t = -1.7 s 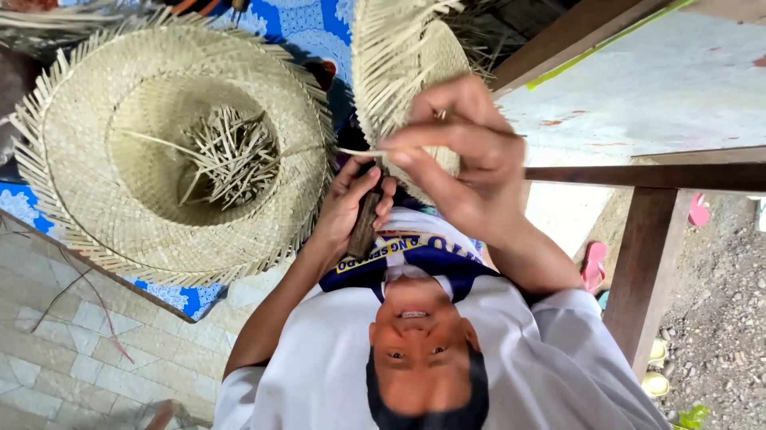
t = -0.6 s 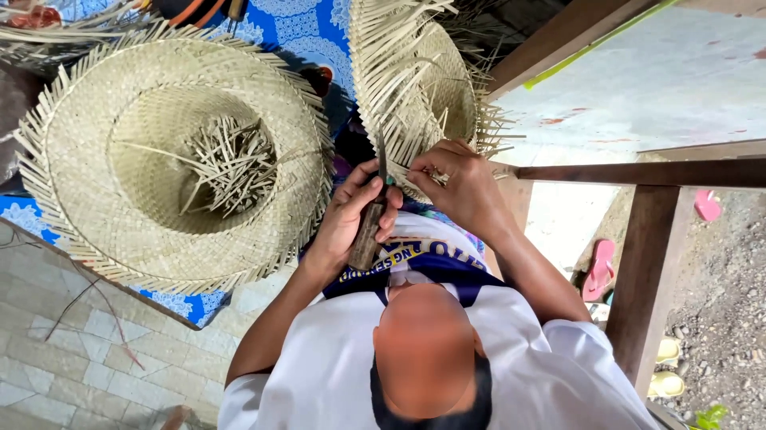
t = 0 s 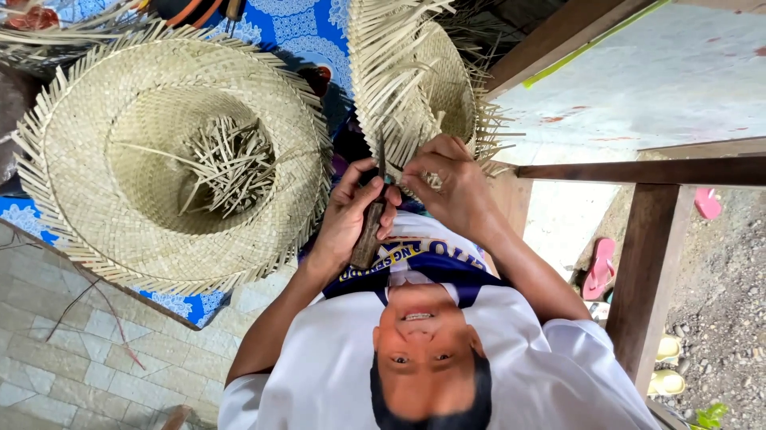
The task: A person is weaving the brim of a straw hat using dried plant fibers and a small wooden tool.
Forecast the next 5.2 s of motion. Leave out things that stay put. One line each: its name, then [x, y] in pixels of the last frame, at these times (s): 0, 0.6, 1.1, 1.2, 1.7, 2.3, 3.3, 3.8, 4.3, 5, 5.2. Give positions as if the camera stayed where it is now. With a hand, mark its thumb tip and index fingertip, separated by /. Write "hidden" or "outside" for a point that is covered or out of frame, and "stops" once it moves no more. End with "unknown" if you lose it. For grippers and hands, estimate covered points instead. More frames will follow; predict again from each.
knife with wooden handle: [376, 205] [380, 203] [383, 200] [382, 201] [384, 201] [384, 200] [369, 199] [369, 186] [369, 172] [373, 181] [376, 182]
unfinished straw hat with long loose fibers: [415, 90] [415, 94] [420, 80] [418, 80] [418, 79] [419, 79] [413, 72] [413, 72] [432, 73] [425, 88] [429, 86]
bunch of short straw trimmings: [432, 180] hidden hidden hidden hidden hidden [405, 172] [432, 156] [451, 144] [443, 139] [444, 139]
left hand: [379, 180]/[380, 165] [368, 176]/[370, 195] [387, 175]/[396, 151] [386, 176]/[392, 152] [387, 180]/[396, 156] [390, 177]/[395, 160] [376, 168]/[376, 157] [354, 172]/[353, 150] [380, 126]/[384, 128] [393, 145]/[390, 157] [395, 147]/[392, 158]
right hand: [404, 175]/[407, 175] [256, 187]/[235, 150] [414, 164]/[420, 155] [408, 164]/[416, 159] [419, 165]/[422, 168] [414, 163]/[415, 163] [399, 169]/[390, 172] [309, 155]/[306, 119] [423, 137]/[430, 116] [410, 147]/[428, 142] [410, 147]/[426, 146]

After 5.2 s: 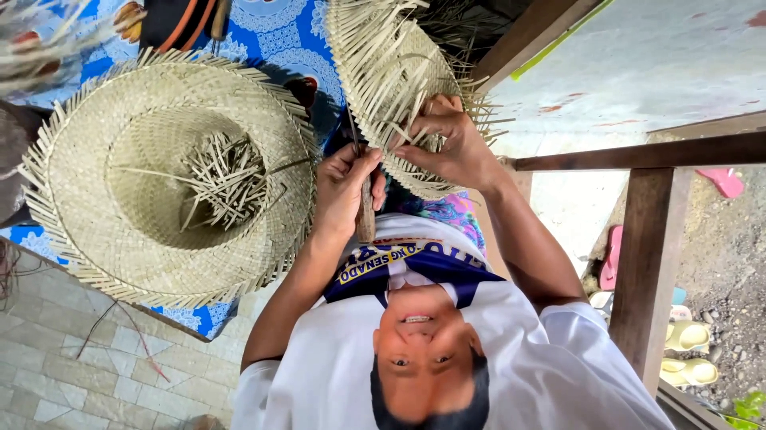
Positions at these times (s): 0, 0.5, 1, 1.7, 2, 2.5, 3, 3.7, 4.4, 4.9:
knife with wooden handle: [364, 189] [364, 190] [363, 190] [359, 188] [359, 190] [351, 184] [348, 181] [349, 186] stops
bunch of short straw trimmings: [426, 142] [419, 145] [415, 147] [412, 140] [409, 141] [408, 132] [399, 131] [406, 135] [392, 136] [395, 132]
left hand: [380, 153]/[379, 165] [382, 154]/[382, 166] [378, 153]/[382, 164] [374, 161]/[380, 174] [372, 160]/[379, 173] [358, 162]/[372, 166] [360, 156]/[373, 166] [356, 167]/[369, 169] [365, 166]/[373, 174] [343, 162]/[361, 168]
right hand: [393, 152]/[410, 150] [389, 154]/[397, 146] [386, 145]/[392, 141] [388, 143]/[388, 137] [385, 142]/[387, 136] [384, 138]/[386, 130] [375, 135]/[379, 128] [383, 147]/[396, 144] [375, 140]/[382, 140] [377, 143]/[385, 140]

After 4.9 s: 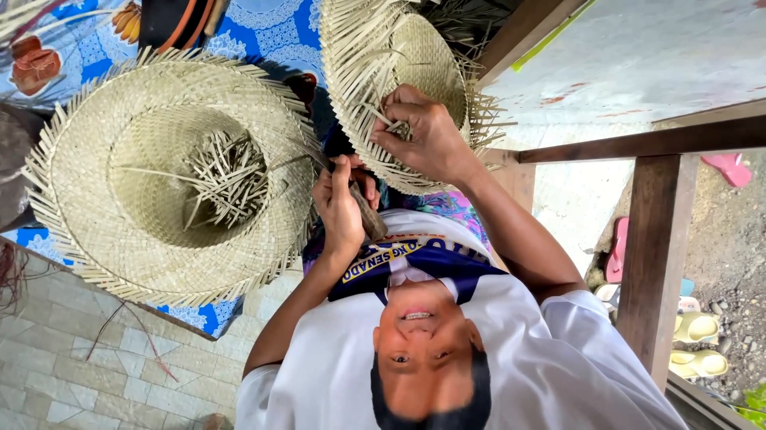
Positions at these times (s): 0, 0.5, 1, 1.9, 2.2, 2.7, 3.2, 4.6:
knife with wooden handle: [347, 186] [345, 183] [347, 182] [346, 184] [346, 182] [341, 179] [354, 182] [374, 196]
left hand: [343, 158]/[361, 164] [344, 158]/[361, 165] [361, 158]/[370, 163] [346, 157]/[365, 167] [361, 155]/[367, 162] [353, 150]/[352, 158] [349, 162]/[369, 142] [375, 175]/[378, 168]
right hand: [377, 137]/[385, 135] [378, 136]/[385, 132] [375, 140]/[383, 136] [370, 134]/[369, 129] [367, 134]/[368, 129] [424, 120]/[429, 99] [387, 147]/[394, 152] [389, 166]/[397, 162]

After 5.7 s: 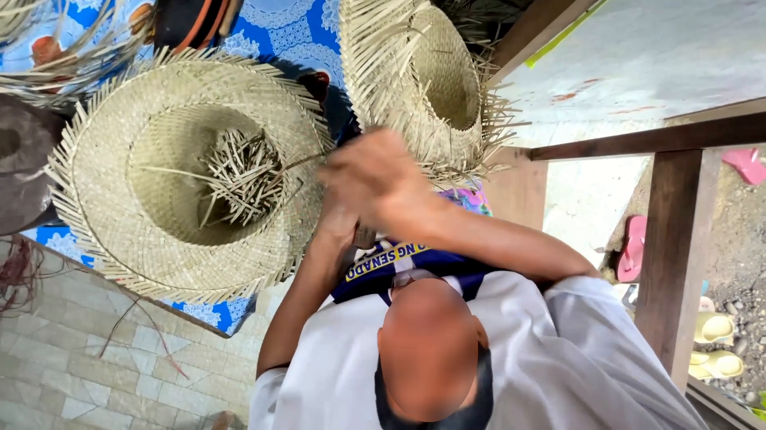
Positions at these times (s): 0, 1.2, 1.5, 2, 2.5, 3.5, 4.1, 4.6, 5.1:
knife with wooden handle: [365, 233] [384, 185] [383, 187] [376, 188] [380, 191] [379, 192] [379, 161] [362, 181] [364, 194]
bunch of short straw trimmings: hidden [432, 153] [429, 155] [428, 162] [427, 170] [425, 169] [192, 199] hidden hidden
left hand: [376, 163]/[379, 153] [389, 161]/[394, 150] [388, 160]/[391, 155] [380, 165]/[379, 159] [384, 170]/[385, 163] [383, 167]/[382, 162] [367, 163]/[373, 154] [363, 156]/[369, 138] [371, 168]/[374, 155]
right hand: [375, 173]/[366, 169] [410, 150]/[413, 144] [408, 156]/[414, 152] [422, 159]/[428, 153] [413, 167]/[411, 164] [412, 169]/[410, 168] [224, 188]/[196, 177] [388, 160]/[395, 151] [393, 161]/[397, 156]

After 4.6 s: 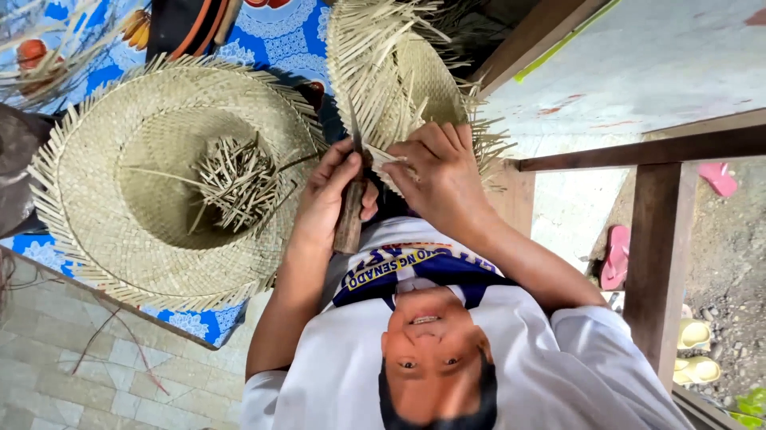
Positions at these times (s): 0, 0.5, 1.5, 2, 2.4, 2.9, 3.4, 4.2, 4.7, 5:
knife with wooden handle: [356, 185] [359, 198] [362, 199] [357, 209] [352, 239] [366, 200] [369, 201] [365, 214] [363, 185] [370, 192]
unfinished straw hat with long loose fibers: [401, 90] [397, 92] [398, 93] [398, 85] [398, 85] [402, 89] [402, 88] [404, 70] [401, 81] [410, 84]
bunch of short straw trimmings: hidden hidden hidden [425, 184] [423, 182] [421, 181] [419, 180] [422, 159] [426, 167] [427, 170]
left hand: [357, 161]/[363, 143] [365, 172]/[368, 160] [367, 176]/[369, 165] [359, 174]/[360, 171] [340, 167]/[341, 168] [370, 173]/[378, 155] [376, 180]/[376, 167] [371, 177]/[368, 166] [364, 163]/[369, 143] [375, 164]/[382, 139]
right hand: [382, 164]/[389, 155] [387, 166]/[391, 161] [386, 170]/[394, 168] [368, 189]/[370, 190] [334, 168]/[336, 160] [397, 164]/[399, 165] [397, 169]/[399, 170] [359, 163]/[360, 157] [388, 155]/[385, 146] [401, 158]/[398, 149]

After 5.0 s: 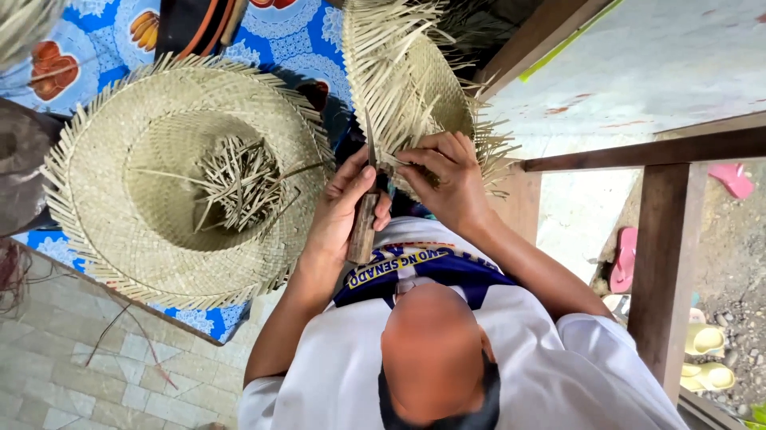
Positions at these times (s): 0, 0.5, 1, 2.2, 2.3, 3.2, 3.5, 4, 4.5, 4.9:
left hand: [373, 169]/[381, 143] [376, 183]/[389, 170] [381, 187]/[392, 170] [373, 188]/[379, 179] [372, 187]/[377, 179] [363, 169]/[372, 149] [364, 173]/[376, 160] [364, 180]/[376, 167] [366, 182]/[374, 177] [369, 181]/[375, 175]
right hand: [401, 163]/[397, 154] [397, 183]/[405, 176] [398, 185]/[403, 176] [394, 187]/[401, 192] [391, 184]/[395, 190] [383, 154]/[384, 149] [402, 168]/[406, 167] [393, 177]/[392, 176] stops

